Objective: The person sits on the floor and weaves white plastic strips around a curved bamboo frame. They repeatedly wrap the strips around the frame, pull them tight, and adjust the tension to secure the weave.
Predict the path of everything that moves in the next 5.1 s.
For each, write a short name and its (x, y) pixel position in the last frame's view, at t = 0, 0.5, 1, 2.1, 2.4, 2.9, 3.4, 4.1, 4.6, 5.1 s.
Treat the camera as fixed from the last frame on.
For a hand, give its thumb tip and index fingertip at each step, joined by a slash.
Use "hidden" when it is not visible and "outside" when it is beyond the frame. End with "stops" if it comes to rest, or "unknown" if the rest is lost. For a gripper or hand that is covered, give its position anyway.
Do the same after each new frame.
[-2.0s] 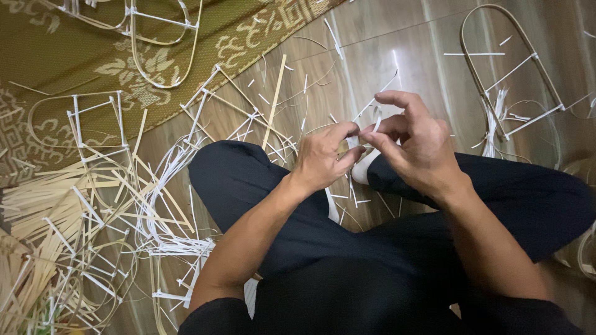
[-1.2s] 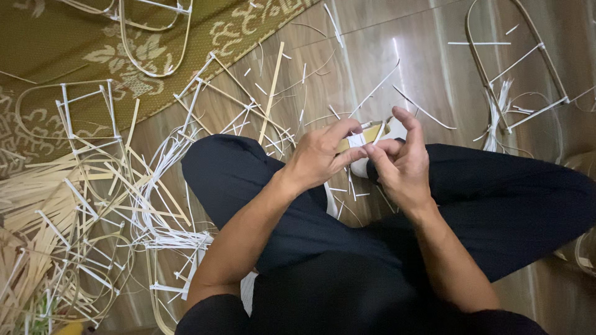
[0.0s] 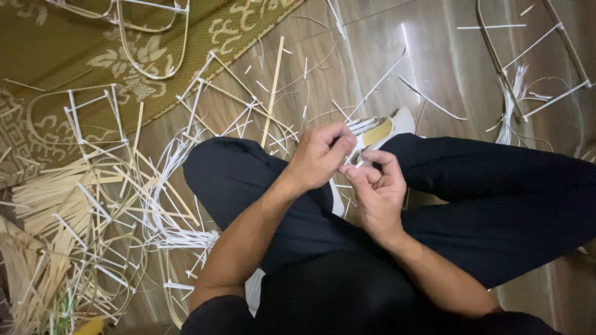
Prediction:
U-shaped bamboo frame with white crossbars: (363, 136) (364, 135) (361, 136) (349, 142) (351, 143) (339, 141) (346, 137) (346, 94) (377, 141) (377, 136)
long white plastic strip: (359, 158) (362, 155) (357, 148) (355, 142) (357, 142) (339, 111) (357, 134) (393, 210) (371, 243) (373, 240)
left hand: (352, 138)/(351, 143) (351, 139)/(350, 144) (348, 150)/(347, 133) (347, 150)/(344, 135) (349, 151)/(347, 134) (347, 143)/(332, 130) (341, 140)/(334, 126) (318, 93)/(310, 82) (366, 147)/(359, 127) (365, 143)/(357, 123)
right hand: (354, 171)/(364, 157) (351, 171)/(359, 167) (352, 156)/(359, 154) (341, 125)/(339, 115) (339, 132)/(332, 122) (353, 129)/(354, 106) (372, 160)/(373, 128) (463, 154)/(471, 123) (390, 166)/(399, 123) (396, 162)/(391, 133)

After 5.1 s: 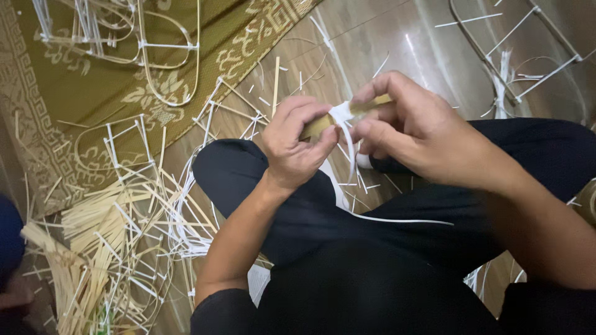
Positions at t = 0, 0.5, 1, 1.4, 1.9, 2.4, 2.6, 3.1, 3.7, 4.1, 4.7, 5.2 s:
U-shaped bamboo frame with white crossbars: (343, 115) (321, 107) (303, 98) (359, 135) (361, 142) (360, 145) (358, 142) (353, 146) (351, 140) stops
long white plastic strip: (354, 212) (396, 180) (435, 146) (526, 189) (520, 227) (524, 241) (518, 253) (521, 240) (423, 268) (408, 265) (404, 269) (401, 265)
left hand: (336, 125)/(325, 107) (309, 116)/(294, 101) (283, 111)/(270, 96) (353, 144)/(346, 127) (359, 148)/(354, 131) (358, 153)/(353, 136) (351, 149)/(347, 134) (356, 153)/(351, 137) (344, 150)/(338, 133) stops
right hand: (359, 134)/(353, 111) (399, 160)/(397, 134) (452, 122)/(451, 114) (375, 92)/(378, 83) (368, 115)/(374, 106) (366, 129)/(366, 112) (379, 119)/(387, 104) (361, 130)/(364, 108) (365, 149)/(369, 137) (364, 150)/(373, 134) (360, 154)/(375, 136) (361, 152)/(382, 140)

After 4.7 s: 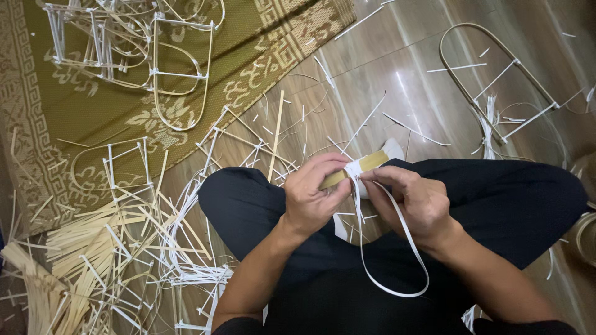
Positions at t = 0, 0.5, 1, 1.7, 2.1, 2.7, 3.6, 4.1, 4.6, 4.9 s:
U-shaped bamboo frame with white crossbars: (354, 168) (355, 168) (357, 168) (358, 170) (358, 171) (359, 172) (354, 177) (340, 183) stops
long white plastic strip: (407, 295) (404, 292) (403, 290) (388, 289) (390, 296) (387, 293) (403, 287) (354, 264) (347, 132) (351, 191)
left hand: (349, 176)/(345, 163) (350, 176)/(346, 163) (352, 175)/(347, 163) (353, 178)/(347, 165) (354, 178)/(349, 165) (355, 179)/(350, 167) (351, 186)/(348, 171) (345, 186)/(344, 173) stops
right hand: (363, 183)/(379, 167) (364, 182)/(385, 171) (369, 182)/(391, 177) (365, 185)/(386, 181) (368, 181)/(385, 175) (368, 186)/(389, 176) (368, 189)/(380, 164) (361, 174)/(356, 153) (402, 140)/(398, 114) (354, 181)/(343, 160)

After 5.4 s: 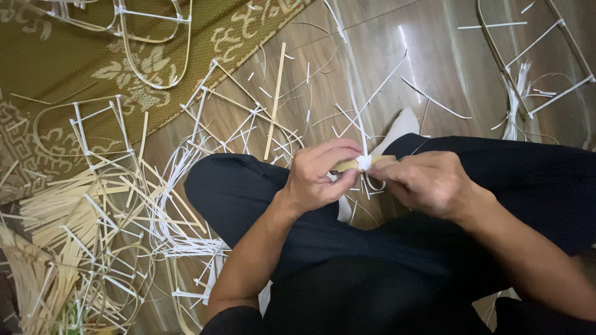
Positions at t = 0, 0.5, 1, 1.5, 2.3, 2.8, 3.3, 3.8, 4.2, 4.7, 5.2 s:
U-shaped bamboo frame with white crossbars: (361, 164) (364, 161) (358, 162) (362, 158) (363, 154) (360, 153) (361, 153) (362, 143) (361, 134) (367, 134) (372, 138)
long white plastic strip: (361, 130) (362, 137) (361, 138) (423, 69) (439, 186) (432, 178) (426, 172) (418, 175) (413, 178) (447, 177) (443, 190)
left hand: (355, 168)/(357, 153) (355, 165)/(356, 157) (351, 164)/(351, 158) (352, 163)/(357, 156) (344, 156)/(358, 144) (347, 153)/(360, 138) (356, 162)/(363, 143) (350, 152)/(359, 134) (371, 141)/(364, 120) (373, 136)/(367, 121) (374, 145)/(381, 112)
right hand: (376, 175)/(383, 170) (375, 172)/(379, 167) (364, 154)/(368, 117) (389, 114)/(423, 61) (379, 170)/(390, 143) (374, 171)/(378, 161) (368, 167)/(371, 159) (363, 159)/(366, 152) (367, 153)/(367, 145) (430, 146)/(432, 119) (401, 154)/(398, 131)

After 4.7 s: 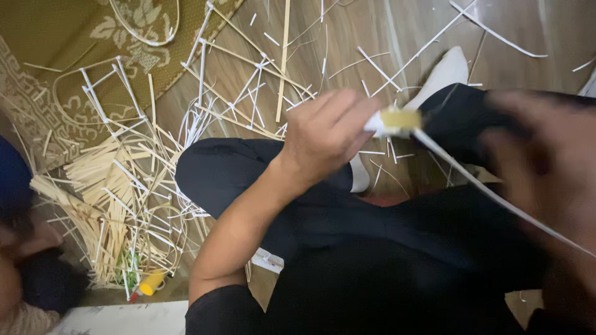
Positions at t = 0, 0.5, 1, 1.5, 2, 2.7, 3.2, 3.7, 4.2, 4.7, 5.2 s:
U-shaped bamboo frame with white crossbars: (377, 122) (385, 130) (388, 145) (392, 148) (383, 158) (373, 132) (367, 127) (346, 76) (266, 46) (270, 53) (276, 55)
long white plastic strip: (494, 195) (482, 223) (483, 273) (450, 278) (472, 294) (502, 270) (390, 181) (351, 57) (160, 116) (164, 140) (176, 146)
left hand: (387, 123)/(378, 105) (388, 136)/(399, 92) (378, 153)/(380, 141) (379, 157)/(385, 145) (383, 162)/(381, 145) (378, 146)/(369, 122) (373, 129)/(363, 113) (328, 52)/(324, 20) (109, 67)/(123, 63) (102, 82)/(123, 77) (108, 89)/(126, 83)
right hand: (474, 141)/(482, 100) (424, 161)/(423, 125) (407, 177)/(400, 190) (394, 158)/(384, 170) (420, 165)/(418, 159) (365, 103)/(355, 97) (375, 92)/(368, 70) (399, 115)/(410, 88) (577, 80)/(584, 48) (510, 113)/(515, 78) (505, 115)/(513, 81)

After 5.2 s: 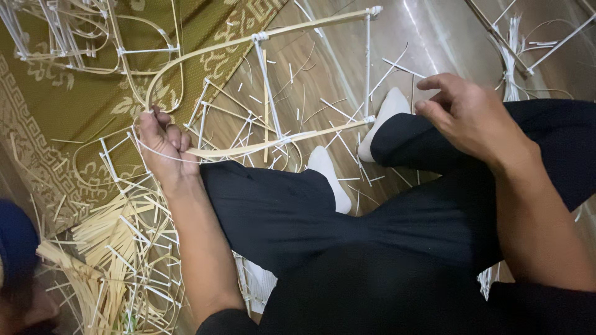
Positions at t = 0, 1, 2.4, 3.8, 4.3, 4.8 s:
U-shaped bamboo frame with white crossbars: (263, 91) (285, 110) (321, 128) (325, 139) (329, 159) (320, 146)
long white plastic strip: (186, 161) (210, 187) (334, 159) (334, 203) (327, 220) (271, 244)
left hand: (141, 115)/(154, 114) (154, 140)/(166, 131) (330, 151)/(324, 134) (334, 170)/(334, 166) (338, 184)/(339, 183) (311, 205)/(319, 201)
right hand: (421, 106)/(422, 86) (409, 57)/(445, 32) (351, 156)/(347, 149) (363, 168)/(358, 137) (353, 180)/(347, 156) (337, 152)/(333, 127)

